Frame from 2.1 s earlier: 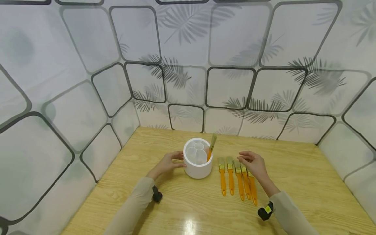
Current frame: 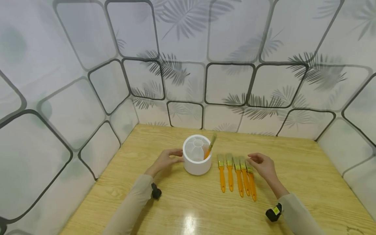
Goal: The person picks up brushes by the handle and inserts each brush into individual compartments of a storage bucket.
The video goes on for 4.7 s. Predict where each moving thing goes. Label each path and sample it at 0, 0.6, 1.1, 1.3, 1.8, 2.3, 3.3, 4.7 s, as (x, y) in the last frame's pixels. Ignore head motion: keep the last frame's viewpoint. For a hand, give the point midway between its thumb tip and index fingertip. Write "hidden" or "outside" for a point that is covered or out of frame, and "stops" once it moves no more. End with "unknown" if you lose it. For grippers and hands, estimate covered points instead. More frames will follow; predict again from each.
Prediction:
right hand: (248, 157) (249, 159) (250, 162) (250, 163) (250, 167) (251, 171) (250, 178) (253, 179)

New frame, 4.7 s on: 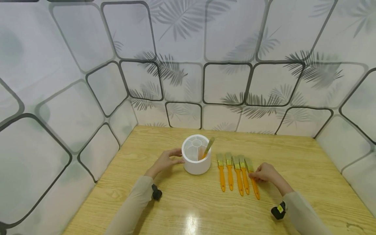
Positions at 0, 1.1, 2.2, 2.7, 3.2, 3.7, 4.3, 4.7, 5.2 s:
orange-handled paintbrush: (253, 178) (254, 172) (254, 171) (253, 168) (251, 166) (250, 164) (247, 161) (246, 159) (245, 157)
right hand: (252, 178) (253, 170) (252, 168) (252, 166) (250, 164) (248, 161) (245, 157) (245, 156) (244, 154)

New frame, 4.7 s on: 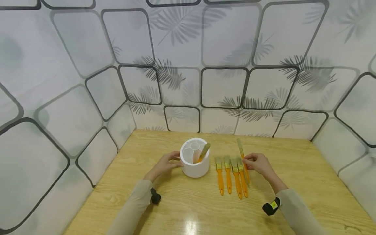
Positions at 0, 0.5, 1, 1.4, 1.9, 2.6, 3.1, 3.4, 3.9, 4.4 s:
orange-handled paintbrush: (244, 161) (243, 159) (240, 156) (238, 154) (237, 153) (234, 150) (231, 147) (230, 146) (227, 145) (226, 143)
right hand: (242, 159) (241, 157) (239, 154) (237, 153) (235, 152) (232, 149) (230, 148) (229, 147) (226, 146) (225, 145)

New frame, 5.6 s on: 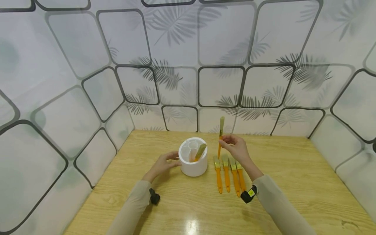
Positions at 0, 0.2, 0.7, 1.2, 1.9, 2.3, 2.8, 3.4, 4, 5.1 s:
orange-handled paintbrush: (220, 138) (220, 138) (217, 137) (215, 136) (213, 133) (211, 132) (209, 134) (207, 136) (206, 138) (206, 141)
right hand: (220, 140) (219, 140) (217, 140) (215, 139) (212, 136) (210, 135) (208, 136) (205, 138) (206, 140) (206, 143)

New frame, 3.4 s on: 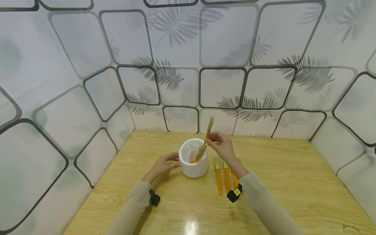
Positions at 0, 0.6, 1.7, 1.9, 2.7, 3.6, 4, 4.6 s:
orange-handled paintbrush: (207, 136) (207, 139) (207, 141) (207, 142) (205, 144) (204, 148) (202, 150) (202, 150)
right hand: (206, 138) (206, 141) (206, 144) (206, 144) (206, 146) (209, 144) (211, 145) (214, 145)

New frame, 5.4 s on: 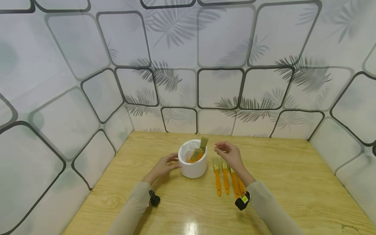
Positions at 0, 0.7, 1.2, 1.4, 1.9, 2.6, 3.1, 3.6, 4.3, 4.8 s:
right hand: (215, 147) (216, 148) (217, 149) (218, 149) (220, 149) (222, 150) (224, 150) (227, 152) (230, 152) (232, 153)

